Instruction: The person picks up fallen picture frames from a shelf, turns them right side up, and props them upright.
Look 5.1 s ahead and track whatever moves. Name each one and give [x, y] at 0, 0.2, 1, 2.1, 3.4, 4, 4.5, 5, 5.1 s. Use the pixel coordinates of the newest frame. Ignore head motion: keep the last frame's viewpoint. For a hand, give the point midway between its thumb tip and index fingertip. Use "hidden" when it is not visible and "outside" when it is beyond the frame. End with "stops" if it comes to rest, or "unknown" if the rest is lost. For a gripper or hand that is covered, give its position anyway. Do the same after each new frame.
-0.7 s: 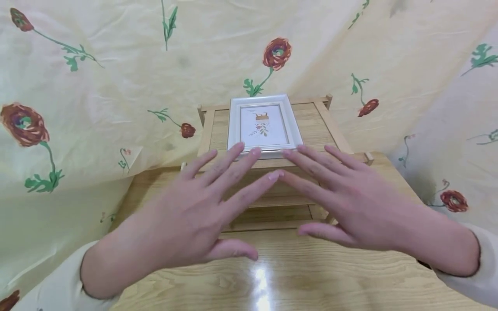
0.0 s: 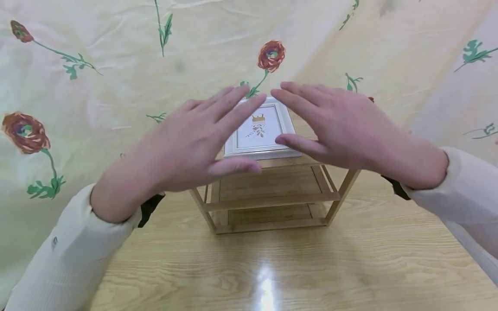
white picture frame with plant print: [260, 128] [260, 128] [260, 128] [260, 128] [256, 127] [257, 127] [255, 124] [251, 129] [250, 130]
left hand: [270, 132] [260, 114] [246, 93] [231, 89] [241, 129] [240, 129] [238, 124] [235, 122] [235, 122]
right hand: [285, 118] [287, 104] [292, 83] [296, 90] [289, 124] [291, 123] [289, 121] [286, 126] [285, 127]

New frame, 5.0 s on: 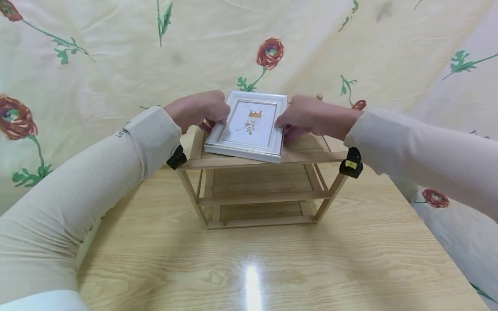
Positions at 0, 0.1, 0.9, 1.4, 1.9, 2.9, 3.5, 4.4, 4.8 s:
white picture frame with plant print: [250, 124] [249, 126] [253, 129] [256, 129] [262, 124] [266, 124] [261, 127] [263, 133] [261, 132]
left hand: [233, 118] [233, 118] [236, 119] [242, 116] [251, 107] [266, 101] [268, 105] [270, 107] [255, 82]
right hand: [284, 123] [283, 124] [286, 132] [286, 129] [293, 128] [291, 139] [286, 151] [282, 160] [286, 143]

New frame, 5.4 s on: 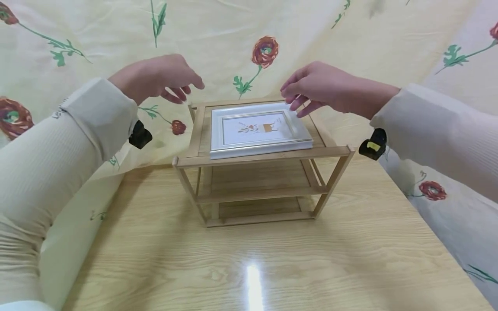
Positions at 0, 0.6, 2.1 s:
white picture frame with plant print: [258, 129] [258, 129] [254, 109]
left hand: [210, 84] [222, 115] [222, 100]
right hand: [290, 93] [300, 117] [302, 104]

